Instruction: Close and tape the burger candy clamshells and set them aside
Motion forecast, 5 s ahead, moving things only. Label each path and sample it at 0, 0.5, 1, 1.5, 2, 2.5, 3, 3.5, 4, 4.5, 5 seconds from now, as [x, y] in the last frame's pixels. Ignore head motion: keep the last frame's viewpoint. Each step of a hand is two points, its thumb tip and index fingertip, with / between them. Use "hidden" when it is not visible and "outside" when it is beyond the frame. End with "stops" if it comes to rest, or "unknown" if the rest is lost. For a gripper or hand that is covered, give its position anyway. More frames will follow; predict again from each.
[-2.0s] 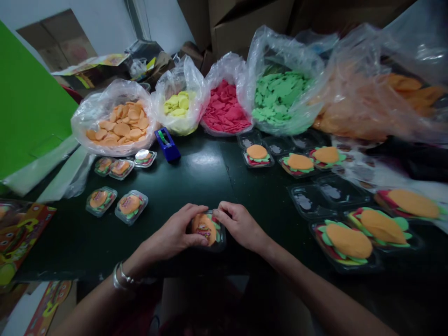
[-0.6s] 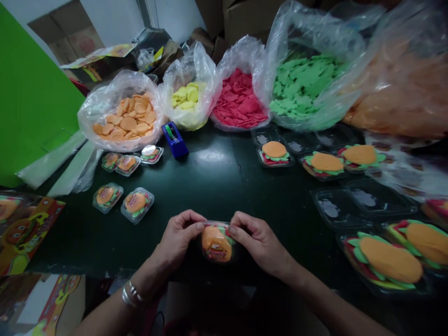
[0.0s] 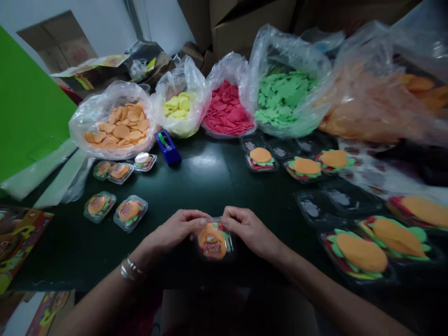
burger candy in clear clamshell: [214, 241] [207, 229] [214, 223] [219, 238] [235, 228] [244, 235] [230, 301] outside outside outside outside
left hand: [209, 223]/[213, 224] [204, 220]/[205, 207] [212, 215]/[209, 200] [227, 233]/[222, 214] [220, 238]/[214, 238] [228, 236]/[218, 244] [216, 276]/[216, 269] outside outside outside outside
right hand: [219, 219]/[232, 230] [210, 211]/[220, 218] [231, 215]/[237, 231] [224, 213]/[228, 218] [254, 211]/[253, 217] [265, 223]/[264, 229] [244, 274]/[249, 288] outside outside outside outside

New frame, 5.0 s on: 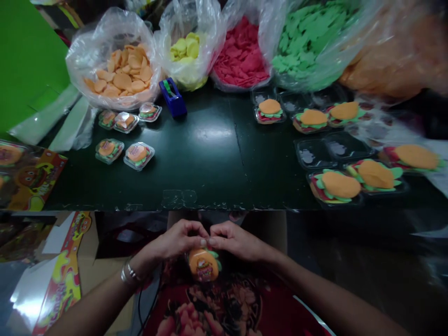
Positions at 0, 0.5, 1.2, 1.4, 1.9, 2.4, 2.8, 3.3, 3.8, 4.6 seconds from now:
burger candy in clear clamshell: [204, 263] [192, 246] [221, 253] [227, 260] [226, 264] [225, 264] [216, 218] [215, 201] [208, 161] [204, 166]
left hand: [210, 243]/[208, 243] [185, 228]/[181, 230] [210, 236]/[211, 235] [215, 242]/[213, 245] [218, 244]/[210, 249] [213, 242]/[205, 245] [201, 204]/[194, 207] [200, 187]/[194, 191] [204, 147]/[198, 150] [203, 143]/[204, 143]
right hand: [205, 241]/[220, 249] [206, 243]/[219, 254] [232, 241]/[251, 247] [237, 247]/[255, 254] [236, 252]/[252, 257] [233, 238]/[243, 250] [234, 215]/[240, 229] [237, 203]/[237, 217] [222, 169]/[229, 177] [208, 181]/[206, 161]

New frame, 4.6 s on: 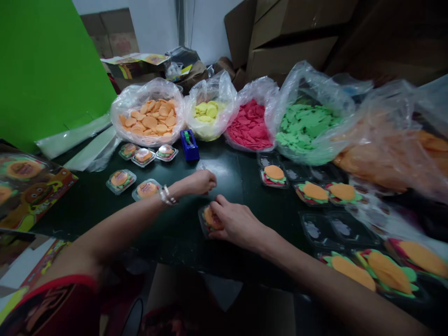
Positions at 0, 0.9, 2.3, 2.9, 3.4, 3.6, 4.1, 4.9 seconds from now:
burger candy in clear clamshell: [211, 219] [212, 219] [220, 230] [223, 235] [225, 239] [227, 241] [225, 239] [209, 204]
left hand: [213, 196]/[214, 196] [213, 209]/[208, 208] [211, 227]/[206, 230] [221, 220]/[214, 221] [222, 225]/[215, 224] [225, 228]/[223, 226] [227, 236]/[222, 221] [210, 196]/[207, 191]
right hand: [212, 237]/[213, 214] [207, 235]/[214, 214] [212, 243]/[222, 223] [218, 252]/[224, 222] [218, 256]/[223, 217] [219, 257]/[225, 219] [244, 232]/[246, 224] [223, 202]/[227, 216]

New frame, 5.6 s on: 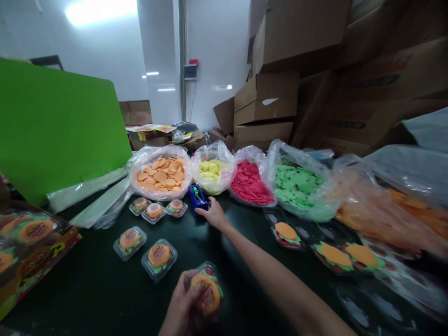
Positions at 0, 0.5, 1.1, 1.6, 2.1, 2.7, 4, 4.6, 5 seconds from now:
burger candy in clear clamshell: [206, 291] [208, 291] [209, 292] [210, 295] [207, 291] outside outside outside outside
blue tape dispenser: [198, 199] [231, 212] [235, 206] stops
left hand: [203, 279]/[200, 275] [205, 283]/[200, 276] [206, 286]/[201, 276] [208, 287]/[201, 276] [205, 280]/[201, 273] [237, 335]/[224, 303] outside/[245, 328] outside/[248, 316] [237, 302]/[234, 305]
right hand: [198, 211]/[207, 201] [231, 222]/[240, 216] [242, 199]/[241, 200] [243, 210]/[242, 210] [239, 223]/[238, 227] outside outside [266, 316]/[263, 328] [260, 308]/[266, 327]

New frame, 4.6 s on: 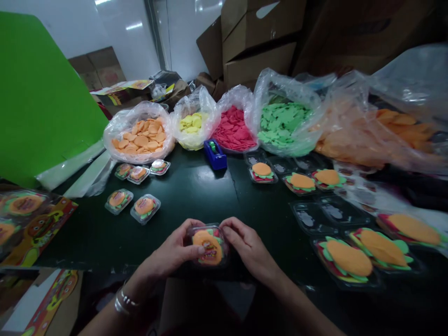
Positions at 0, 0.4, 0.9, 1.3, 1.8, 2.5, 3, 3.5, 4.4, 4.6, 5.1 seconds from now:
burger candy in clear clamshell: [209, 245] [207, 244] [214, 229] [206, 223] [173, 182] [166, 179] stops
burger candy in clear clamshell: [262, 172] [262, 172] [262, 172] [262, 172] [262, 172] [219, 222] [211, 234] [210, 233] [215, 235] [214, 234] [209, 233]
left hand: [207, 249]/[207, 229] [200, 223]/[200, 226] [197, 230]/[192, 235] [201, 233]/[193, 233] [171, 196]/[168, 192] [206, 214]/[205, 209] [205, 221]/[211, 219] [187, 199]/[190, 191] [199, 254]/[221, 235] [200, 250]/[217, 237] [202, 249]/[203, 220]
right hand: [221, 227]/[220, 234] [217, 223]/[224, 234] [230, 216]/[232, 225] [226, 221]/[226, 222] [220, 186]/[217, 178] [225, 245]/[208, 197] [216, 258]/[217, 215] [219, 251]/[222, 218] [211, 254]/[219, 214] [213, 257]/[213, 216] [211, 253]/[208, 219]

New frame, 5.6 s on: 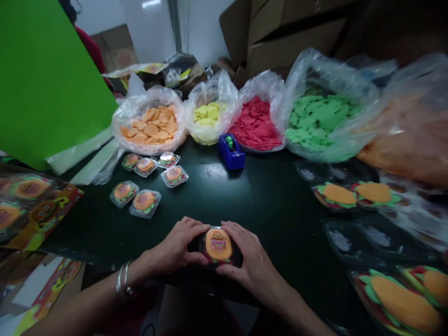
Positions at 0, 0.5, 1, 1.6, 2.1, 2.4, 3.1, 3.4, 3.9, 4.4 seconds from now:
burger candy in clear clamshell: [218, 245] [218, 249] [220, 249] [221, 263] [219, 264] [216, 258] outside outside [238, 301] [250, 247]
left hand: [207, 262]/[211, 228] [213, 233]/[205, 234] [216, 229]/[208, 233] [222, 262]/[219, 243] [220, 266]/[220, 249] [217, 259]/[218, 247] outside outside [235, 284]/[232, 256] [249, 234]/[233, 215]
right hand: [219, 270]/[220, 228] [218, 268]/[220, 230] [220, 266]/[222, 229] [229, 269]/[228, 235] [230, 252]/[241, 268] [227, 244]/[243, 262] outside outside [253, 275]/[264, 293] [271, 247]/[273, 268]

